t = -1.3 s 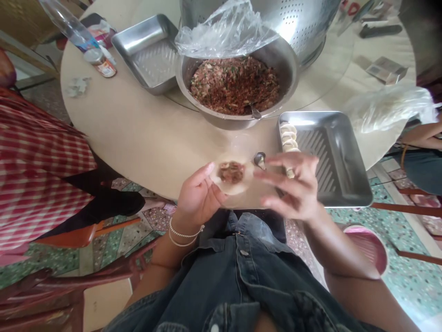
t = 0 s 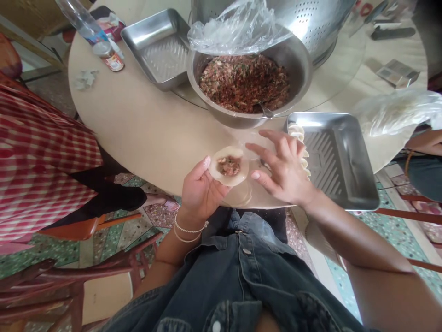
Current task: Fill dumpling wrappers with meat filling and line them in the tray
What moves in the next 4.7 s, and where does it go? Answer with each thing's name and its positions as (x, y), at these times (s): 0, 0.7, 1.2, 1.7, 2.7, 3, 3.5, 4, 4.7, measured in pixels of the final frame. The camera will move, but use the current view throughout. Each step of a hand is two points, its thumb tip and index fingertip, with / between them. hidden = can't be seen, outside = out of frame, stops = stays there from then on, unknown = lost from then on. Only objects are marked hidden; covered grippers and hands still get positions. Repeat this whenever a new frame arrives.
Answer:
dumpling wrapper with meat filling: (229, 166) (234, 169) (222, 168) (223, 166) (231, 168) (239, 171) (247, 176) (246, 180) (246, 160)
left hand: (210, 157)/(232, 148) (217, 157)/(241, 150) (202, 159)/(225, 147) (204, 157)/(226, 148) (209, 155)/(241, 154) (213, 156)/(247, 156) (224, 157)/(257, 154) (234, 170)/(259, 164) (228, 168)/(253, 152)
right hand: (249, 176)/(246, 149) (244, 183)/(234, 154) (239, 155)/(248, 156) (244, 156)/(252, 160) (236, 215)/(227, 184) (245, 213)/(236, 191) (256, 194)/(252, 196) (251, 184)/(252, 172) (257, 165)/(258, 161)

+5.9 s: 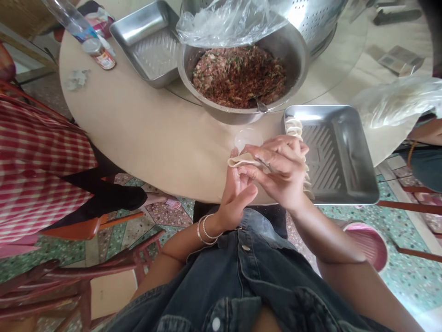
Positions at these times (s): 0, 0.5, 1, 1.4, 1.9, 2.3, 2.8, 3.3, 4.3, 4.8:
dumpling wrapper with meat filling: (243, 161) (249, 166) (246, 169) (246, 173) (242, 169) (239, 174) (239, 171) (248, 179) (255, 195) (307, 149)
left hand: (256, 185)/(247, 149) (256, 185)/(250, 152) (248, 180)/(253, 160) (249, 174)/(252, 165) (238, 169)/(240, 166) (240, 163)/(246, 150) (241, 167)/(246, 169) (236, 168)/(246, 152) (257, 169)/(276, 187) (254, 164)/(275, 163)
right hand: (243, 166)/(241, 152) (241, 169)/(242, 153) (242, 173)/(235, 168) (236, 199)/(248, 145) (231, 222)/(246, 154) (227, 209)/(236, 161) (237, 201)/(251, 152) (255, 176)/(248, 173) (256, 201)/(249, 196) (308, 149)/(303, 143)

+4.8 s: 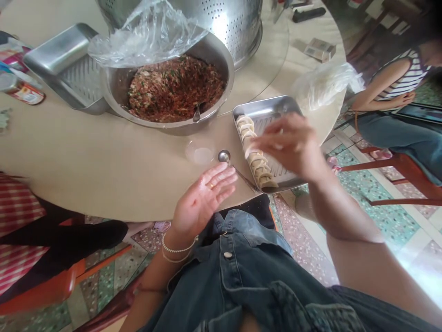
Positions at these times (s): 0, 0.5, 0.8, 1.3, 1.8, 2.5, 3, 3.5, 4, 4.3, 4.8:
dumpling wrapper with meat filling: (251, 148) (259, 114) stops
round dumpling wrapper: hidden (201, 198) (201, 198) (201, 197) (192, 209) (175, 186) (173, 183) (177, 179) (178, 176) (181, 174) (188, 170)
metal filling fork: (197, 113) (197, 113) (197, 113) (197, 113) (197, 113) (188, 100) (182, 89) (195, 91) (211, 83) (224, 76) (228, 79)
left hand: (203, 176)/(224, 169) (170, 193)/(172, 186) (188, 196)/(184, 183) (192, 195)/(193, 189) (199, 207)/(204, 198) (156, 185)/(168, 182) (151, 185)/(163, 182) (153, 180)/(168, 177) (153, 174)/(173, 171) (157, 171)/(172, 164) (163, 164)/(180, 151)
right hand: (253, 147)/(248, 142) (256, 113)/(254, 114) (258, 114)/(253, 109) (203, 195)/(198, 183) (201, 206)/(194, 204) (175, 77)/(191, 93) (174, 67)/(184, 89) (203, 54)/(200, 76) (227, 54)/(219, 69) (250, 56)/(241, 65) (255, 57)/(243, 68)

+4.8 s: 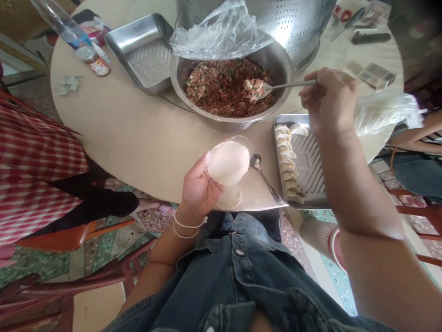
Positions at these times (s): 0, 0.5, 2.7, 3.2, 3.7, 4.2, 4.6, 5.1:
round dumpling wrapper: (229, 162) (227, 161) (235, 170) (202, 167) (207, 166) (219, 165) (209, 169) (218, 171)
metal filling fork: (286, 86) (284, 88) (287, 94) (275, 102) stops
left hand: (208, 151)/(227, 143) (206, 150)/(224, 140) (216, 157)/(239, 153) (185, 162)/(199, 149) (189, 161)/(204, 148) (201, 158)/(219, 146) (191, 163)/(205, 152) (202, 162)/(222, 154)
right hand: (322, 70)/(308, 78) (318, 77)/(307, 82) (313, 105)/(303, 108) (262, 147)/(258, 137) (231, 174)/(237, 155) (232, 202)/(230, 159) (232, 161)/(241, 159) (228, 184)/(221, 160)

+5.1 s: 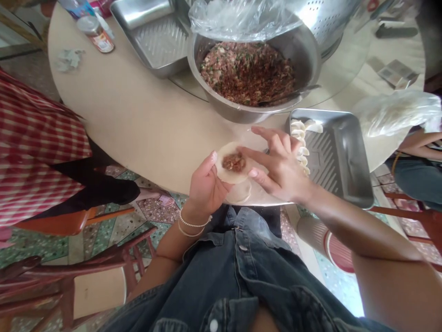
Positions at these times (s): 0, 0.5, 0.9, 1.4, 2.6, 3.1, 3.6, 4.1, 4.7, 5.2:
round dumpling wrapper: (233, 162) (224, 163) (238, 168) (236, 163) (253, 175) (257, 177) (254, 167) (251, 173) (250, 167) (252, 177)
left hand: (216, 152)/(240, 145) (204, 152)/(228, 147) (216, 151)/(247, 147) (211, 148)/(246, 146) (234, 158)/(261, 155) (243, 165)/(270, 157) (238, 163)/(267, 150) (240, 159)/(260, 146) (272, 185)/(247, 142) (268, 188)/(262, 147)
right hand: (248, 176)/(236, 152) (248, 149)/(253, 152) (241, 188)/(230, 156) (239, 214)/(228, 182) (257, 190)/(255, 183) (257, 186)/(255, 177) (261, 170)/(259, 166) (260, 171)/(258, 166) (256, 170)/(253, 165) (258, 175)/(252, 169)

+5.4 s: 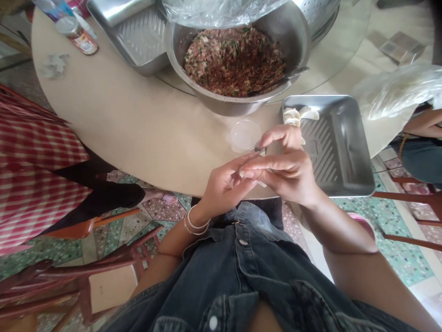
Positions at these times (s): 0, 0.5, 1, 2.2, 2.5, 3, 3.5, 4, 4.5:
round dumpling wrapper: (246, 174) (245, 175) (253, 161) (246, 168) (250, 169) (252, 174) (279, 171) (310, 119) (312, 120)
left hand: (256, 181)/(256, 153) (256, 178)/(260, 162) (243, 161)/(246, 157) (245, 162)/(249, 157) (241, 162)/(246, 143) (243, 155)/(267, 154) (246, 165)/(270, 157) (205, 159)/(211, 150) (231, 177)/(231, 163)
right hand: (247, 172)/(240, 168) (242, 180)/(229, 176) (245, 199)/(250, 147) (243, 188)/(259, 149) (256, 167)/(251, 157) (260, 178)/(262, 166) (282, 175)/(279, 167) (307, 120)/(304, 117) (311, 123)/(307, 117)

